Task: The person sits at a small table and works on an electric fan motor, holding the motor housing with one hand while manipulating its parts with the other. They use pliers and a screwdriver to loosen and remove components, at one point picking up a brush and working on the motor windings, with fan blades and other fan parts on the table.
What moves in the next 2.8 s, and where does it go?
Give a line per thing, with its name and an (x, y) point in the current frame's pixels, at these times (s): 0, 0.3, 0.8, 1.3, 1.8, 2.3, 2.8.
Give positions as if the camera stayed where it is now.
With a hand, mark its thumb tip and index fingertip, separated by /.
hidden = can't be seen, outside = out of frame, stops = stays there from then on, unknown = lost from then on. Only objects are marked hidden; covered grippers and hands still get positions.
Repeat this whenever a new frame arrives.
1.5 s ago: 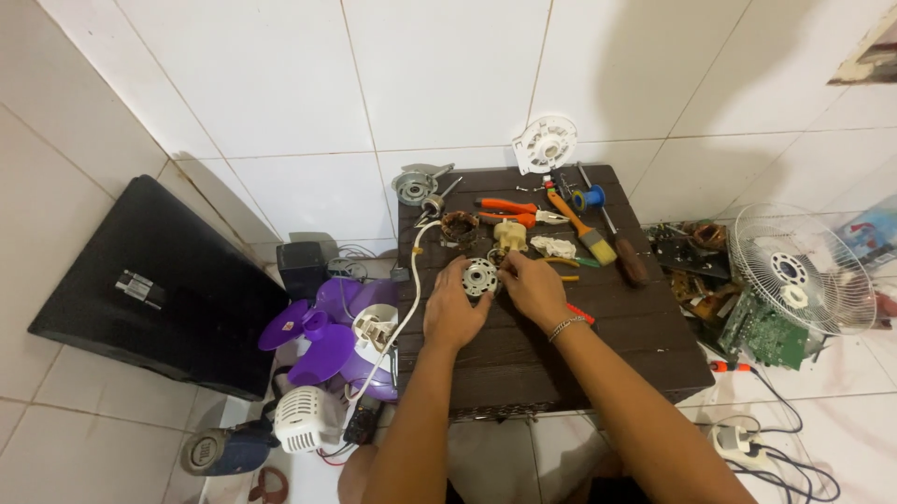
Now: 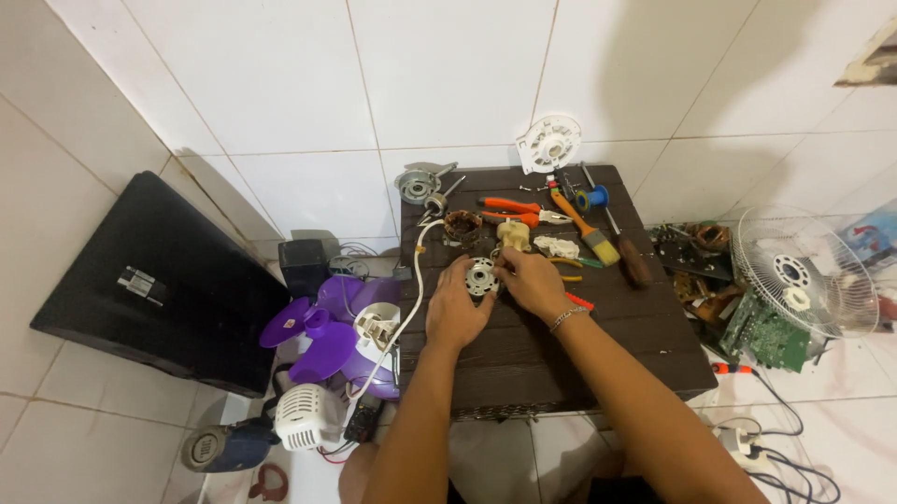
left hand: (492, 295)/(471, 265) (492, 296)/(473, 266) (492, 295)/(472, 265) (493, 297)/(465, 256) (493, 295)/(463, 253) stops

